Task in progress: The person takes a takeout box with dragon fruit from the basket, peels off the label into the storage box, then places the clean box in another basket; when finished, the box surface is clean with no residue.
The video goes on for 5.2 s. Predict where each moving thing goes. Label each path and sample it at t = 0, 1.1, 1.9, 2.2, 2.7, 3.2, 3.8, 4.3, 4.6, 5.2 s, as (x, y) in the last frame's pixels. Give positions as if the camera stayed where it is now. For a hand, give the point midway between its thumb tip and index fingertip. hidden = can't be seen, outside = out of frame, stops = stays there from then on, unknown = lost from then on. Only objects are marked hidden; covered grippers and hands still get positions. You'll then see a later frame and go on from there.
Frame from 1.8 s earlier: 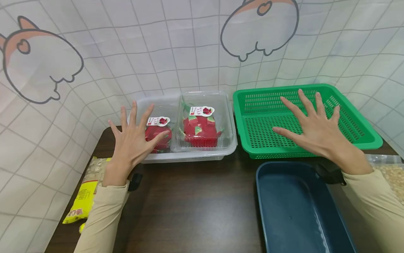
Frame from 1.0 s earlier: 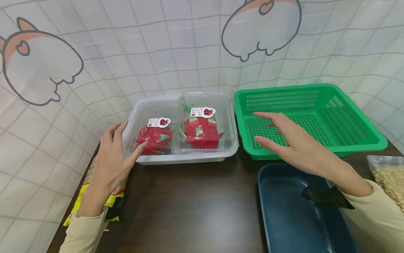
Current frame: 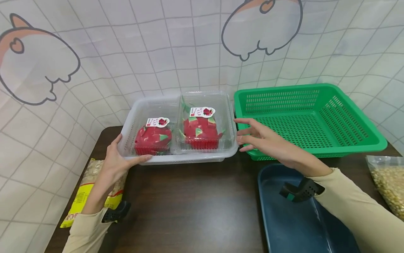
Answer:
clear plastic box with dragon fruit: (203, 124) (203, 124) (201, 122) (201, 122) (200, 120) (199, 117) (200, 116) (200, 116) (204, 115) (216, 120)
white dragon fruit label sticker: (202, 112) (202, 111) (195, 110) (195, 110) (192, 105) (190, 102) (192, 103) (192, 103) (196, 102) (206, 103)
right hand: (234, 129) (237, 122) (232, 120) (227, 128) (225, 118) (219, 112) (215, 107) (218, 106) (228, 102) (250, 99)

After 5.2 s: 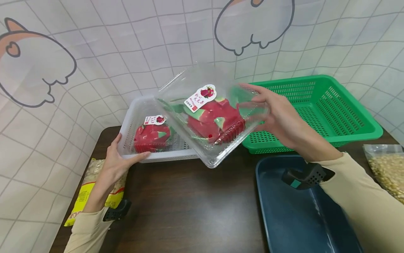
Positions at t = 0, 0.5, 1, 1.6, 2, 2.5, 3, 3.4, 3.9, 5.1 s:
clear plastic box with dragon fruit: (211, 115) (216, 154) (220, 176) (210, 189) (205, 195) (206, 200) (204, 203) (203, 199) (203, 196) (204, 188)
white dragon fruit label sticker: (200, 98) (212, 142) (217, 170) (206, 183) (200, 193) (201, 195) (200, 197) (199, 192) (200, 189) (200, 182)
right hand: (243, 92) (257, 112) (257, 130) (244, 141) (243, 143) (246, 166) (235, 171) (233, 169) (233, 166) (232, 158)

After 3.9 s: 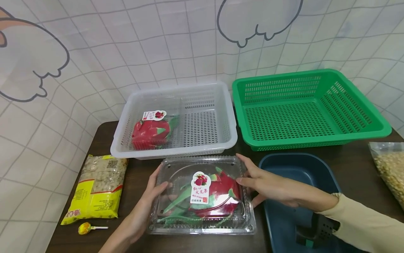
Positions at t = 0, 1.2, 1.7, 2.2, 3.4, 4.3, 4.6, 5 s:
left hand: (166, 169) (167, 165) (168, 166) (165, 167) (189, 180) stops
right hand: (234, 165) (234, 157) (233, 157) (235, 159) (230, 164) (195, 164) stops

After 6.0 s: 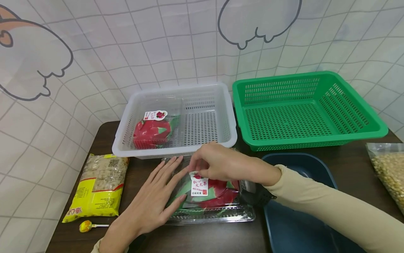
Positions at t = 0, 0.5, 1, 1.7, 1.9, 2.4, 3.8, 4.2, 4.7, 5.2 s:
white dragon fruit label sticker: (199, 184) (199, 189) (205, 196) (282, 188) (287, 195) (282, 210) (279, 212) (279, 212) (283, 215) (283, 215)
right hand: (194, 171) (193, 182) (204, 189) (280, 177) (282, 182) (276, 198) (269, 197) (267, 194) (268, 186) (252, 173)

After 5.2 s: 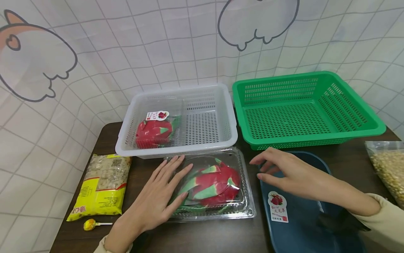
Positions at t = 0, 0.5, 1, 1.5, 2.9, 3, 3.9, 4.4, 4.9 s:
clear plastic box with dragon fruit: (206, 185) (206, 184) (206, 184) (206, 185) (208, 193) (209, 193) (220, 194) (230, 202) (231, 207)
left hand: (191, 178) (190, 177) (177, 174) (171, 172) (169, 170) (169, 170) (176, 157) (193, 159) (199, 158)
right hand: (252, 171) (238, 164) (236, 162) (235, 162) (238, 166) (240, 167) (250, 153) (241, 168) (240, 169)

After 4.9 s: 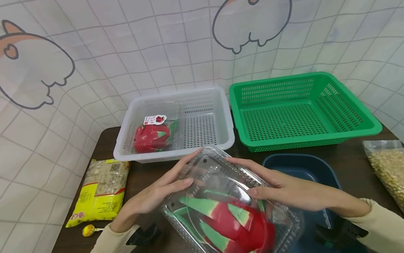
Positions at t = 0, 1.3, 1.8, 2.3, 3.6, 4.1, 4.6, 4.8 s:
clear plastic box with dragon fruit: (229, 209) hidden hidden (332, 94) hidden hidden hidden (308, 110)
left hand: (196, 161) (234, 155) (249, 140) (247, 129) stops

